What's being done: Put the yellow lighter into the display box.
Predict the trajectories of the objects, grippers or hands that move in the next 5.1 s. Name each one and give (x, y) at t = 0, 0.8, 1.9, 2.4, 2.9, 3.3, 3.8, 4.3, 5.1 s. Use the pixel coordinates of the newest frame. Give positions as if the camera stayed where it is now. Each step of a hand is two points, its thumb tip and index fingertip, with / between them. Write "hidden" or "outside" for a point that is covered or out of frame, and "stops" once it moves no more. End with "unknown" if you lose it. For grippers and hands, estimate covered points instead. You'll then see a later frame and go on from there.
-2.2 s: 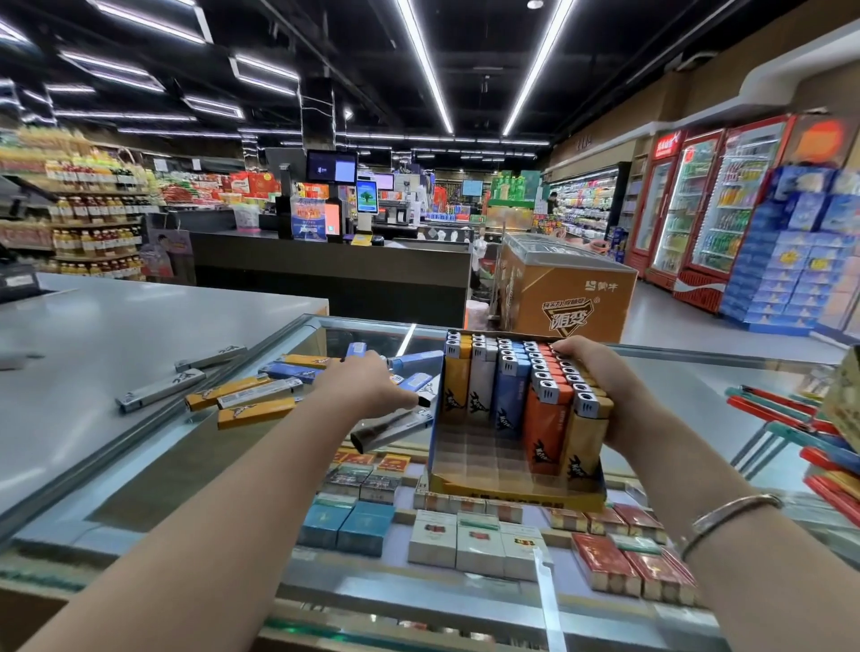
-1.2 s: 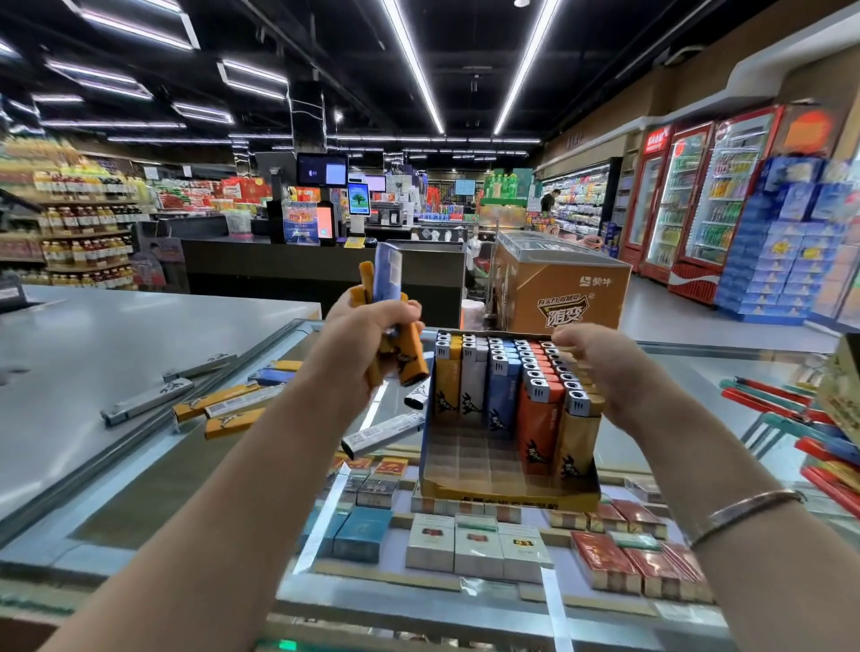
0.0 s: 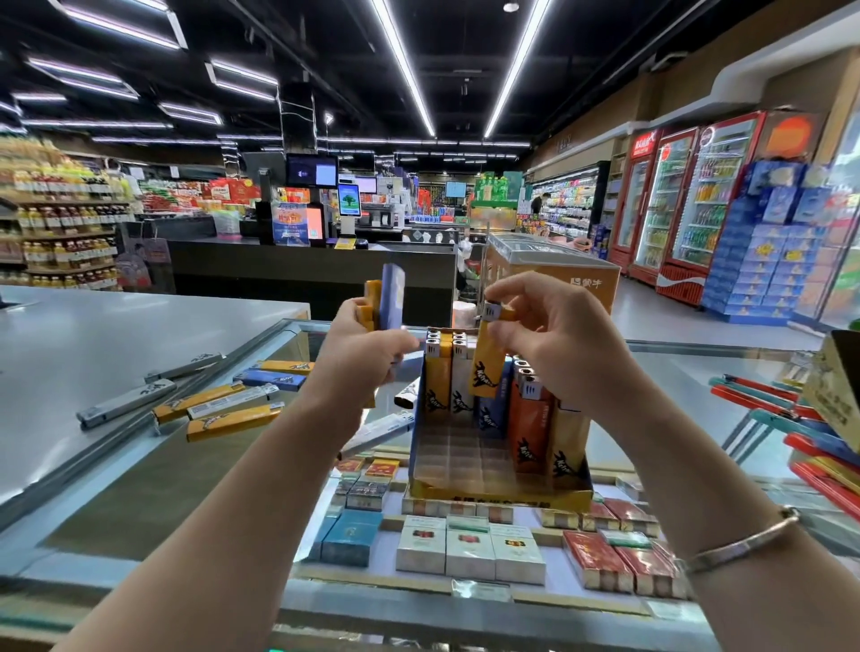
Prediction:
yellow lighter: (489, 350) (440, 380) (437, 380) (439, 387) stops
blue lighter: (391, 301) (411, 346) (413, 331) (431, 366) (438, 362) (492, 355) (495, 403) (496, 411) (496, 411)
yellow lighter: (374, 296) (399, 336) (398, 318) (413, 349) (416, 352) (416, 342) (420, 348) (411, 313) (467, 332)
yellow lighter: (364, 325) (387, 348) (379, 333) (386, 374) (390, 380) (398, 348) (404, 352) (393, 330) (410, 331)
left hand: (418, 339)/(400, 312) (426, 388)/(415, 361) (436, 361)/(419, 339) (460, 335)/(451, 355) (448, 328)/(454, 355) (444, 376)/(428, 364) (436, 384)/(429, 365) (430, 337)/(432, 327) (468, 359)/(455, 324)
right hand: (483, 326)/(477, 298) (436, 340)/(433, 342) (453, 349)/(426, 334) (444, 372)/(436, 319) (428, 369)/(424, 351) (485, 322)/(481, 304) (477, 367)/(483, 357) (486, 346)/(477, 353) (479, 316)/(483, 302)

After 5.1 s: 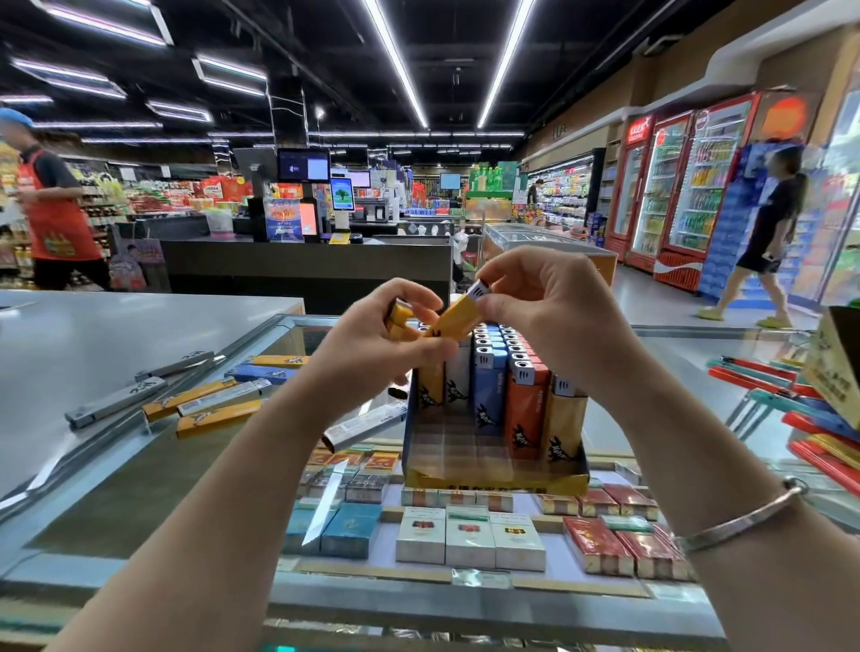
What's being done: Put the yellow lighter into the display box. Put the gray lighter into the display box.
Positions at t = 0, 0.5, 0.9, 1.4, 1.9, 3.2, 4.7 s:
yellow lighter: (457, 317) (439, 367) (429, 378) (428, 378) (428, 378) hidden hidden
yellow lighter: (399, 319) (397, 363) (395, 363) (378, 336) (450, 309) (429, 380) (428, 385)
left hand: (458, 345)/(445, 310) (434, 396)/(426, 381) (434, 395)/(428, 384) (365, 281)/(378, 306) (423, 297)/(453, 293) (427, 429)/(450, 366) (400, 375)/(396, 383)
right hand: (469, 301)/(472, 286) (442, 331)/(428, 315) (427, 341)/(416, 339) (416, 345)/(408, 311) (450, 328)/(430, 260) (431, 350)/(431, 344) (491, 320)/(485, 334)

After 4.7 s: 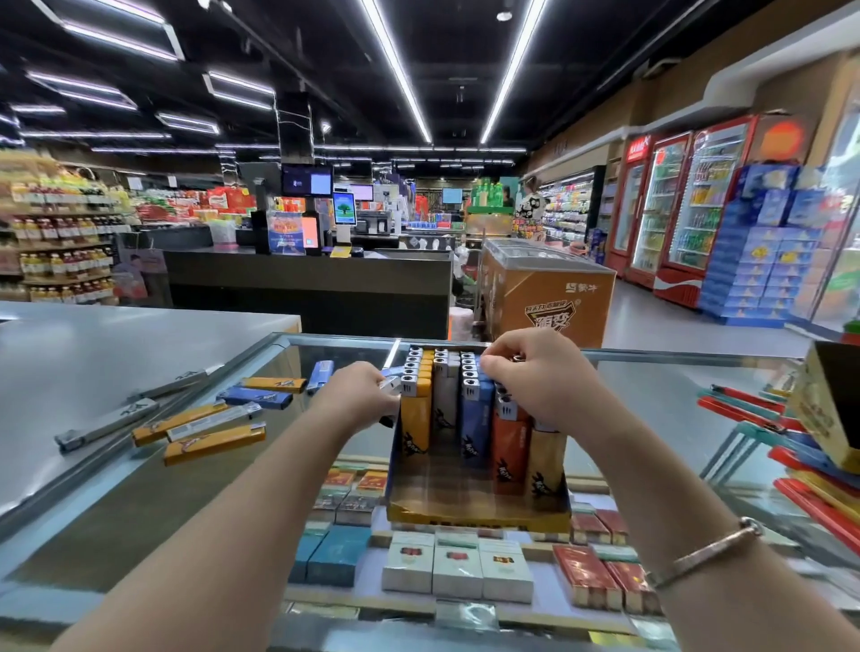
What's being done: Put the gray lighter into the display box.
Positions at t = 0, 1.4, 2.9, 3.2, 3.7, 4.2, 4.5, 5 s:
yellow lighter: (273, 383) (273, 383) hidden hidden (396, 322) (446, 296) (415, 402) (406, 417)
blue lighter: (320, 375) (320, 375) hidden hidden (379, 320) (366, 341) (388, 371) (383, 396)
gray lighter: hidden hidden hidden hidden (368, 324) (357, 339) (370, 383) (380, 383)
blue lighter: hidden hidden hidden hidden (336, 305) (333, 309) (363, 348) (372, 352)
white-gray lighter: hidden hidden hidden hidden (332, 344) (324, 356) (331, 391) (341, 397)
left hand: (390, 400)/(386, 409) (395, 383)/(389, 378) (304, 395)/(306, 362) (350, 339)/(335, 313) (398, 303)/(402, 307) (388, 337)/(369, 326) (399, 391)/(390, 377) (402, 404)/(401, 388)
right hand: (479, 351)/(473, 364) (481, 352)/(473, 366) (481, 349)/(476, 364) (478, 351)/(477, 365) (408, 392)/(408, 339) (488, 308)/(480, 274) (437, 382)/(424, 358) (405, 395)/(402, 374)

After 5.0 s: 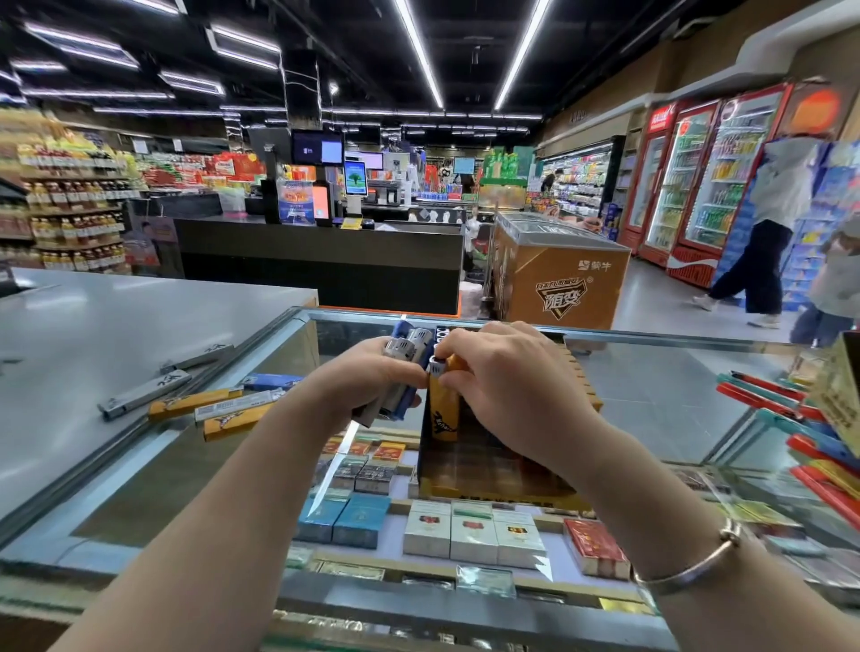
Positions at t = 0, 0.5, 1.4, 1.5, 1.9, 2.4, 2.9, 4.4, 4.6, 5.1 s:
blue lighter: (414, 376) (413, 369) (466, 344) (461, 335) (502, 279) (493, 375) (505, 404) (504, 417) stops
gray lighter: (410, 363) (408, 356) (433, 322) (428, 316) (418, 318) (429, 340) (431, 339) (485, 333) (497, 321) (484, 334)
blue lighter: (400, 332) (398, 326) (420, 276) (413, 270) (402, 278) (422, 301) (423, 301) (453, 304) (433, 289) (416, 309)
white-gray lighter: (383, 379) (381, 374) (408, 348) (404, 344) (397, 341) (405, 358) (406, 356) (434, 335) (411, 342) (395, 351)
left hand: (430, 384)/(427, 367) (430, 373)/(423, 354) (477, 336)/(465, 307) (469, 324)/(457, 303) (456, 326)/(440, 313) (459, 354)/(451, 329) (459, 352)/(449, 322) (492, 365)/(485, 334) (474, 318)/(462, 332) (441, 343)/(437, 339)
right hand: (437, 376)/(434, 355) (442, 374)/(433, 368) (455, 348)/(456, 254) (443, 354)/(452, 262) (518, 300)/(524, 274) (503, 374)/(495, 343) (487, 391)/(496, 365) (487, 352)/(478, 318) (516, 318)/(519, 308) (493, 312)/(485, 287)

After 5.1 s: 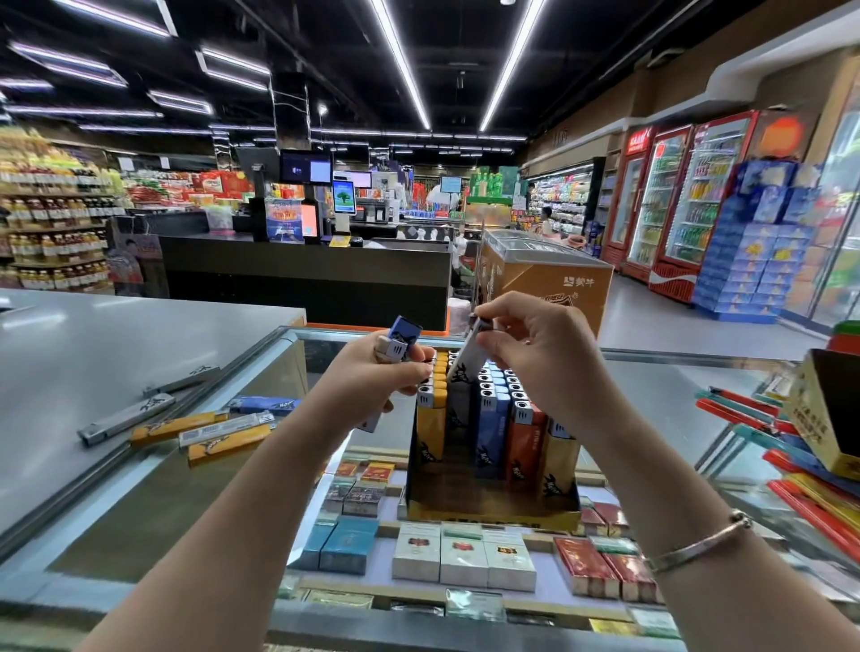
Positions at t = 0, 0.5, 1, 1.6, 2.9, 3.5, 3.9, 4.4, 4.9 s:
gray lighter: (469, 356) (459, 414) (461, 408) (461, 408) (461, 408) (461, 408) (461, 408) hidden hidden
blue lighter: (403, 332) (405, 333) (413, 325) (460, 340) (506, 360) (493, 441) stops
white-gray lighter: (383, 372) (386, 372) (388, 365) (405, 348) (388, 375) (390, 382) (405, 340) (457, 363) (474, 355)
left hand: (428, 364)/(424, 360) (429, 365)/(425, 360) (421, 367)/(435, 353) (458, 355)/(464, 336) (449, 375)/(436, 357) (451, 377)/(442, 368) (436, 360)/(442, 303) (479, 392)/(482, 314) (446, 442)/(462, 355)
right hand: (479, 334)/(470, 310) (458, 369)/(447, 369) (460, 352)/(444, 335) (477, 327)/(470, 313) (529, 327)/(513, 314) (471, 412)/(464, 405) (463, 369)/(460, 358) (476, 350)/(472, 334) (495, 327)/(472, 308)

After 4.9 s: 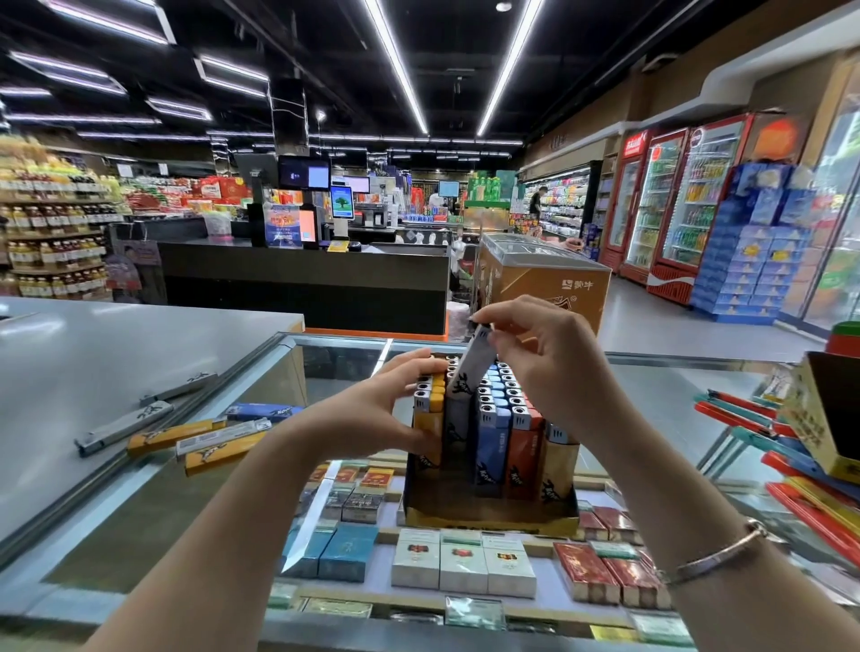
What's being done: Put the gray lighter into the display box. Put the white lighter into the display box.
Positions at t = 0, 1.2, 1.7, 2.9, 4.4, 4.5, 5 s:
white-gray lighter: (472, 360) (458, 418) (428, 414) stops
gray lighter: (124, 426) (124, 426) (124, 426) hidden (193, 399) (209, 384) (239, 402)
gray lighter: (180, 386) (180, 386) (180, 386) (166, 373) hidden hidden hidden
lighter display box: (492, 452) (492, 452) (477, 448) (441, 445) stops
left hand: (445, 448)/(460, 361) (446, 449)/(466, 362) (439, 440)/(458, 370) (150, 383)/(153, 369) (201, 422)/(214, 397) (228, 411)/(233, 379) (249, 431)/(255, 402)
right hand: (492, 332)/(469, 314) (463, 369)/(449, 368) (501, 368)/(493, 366) (479, 372)/(466, 367) stops

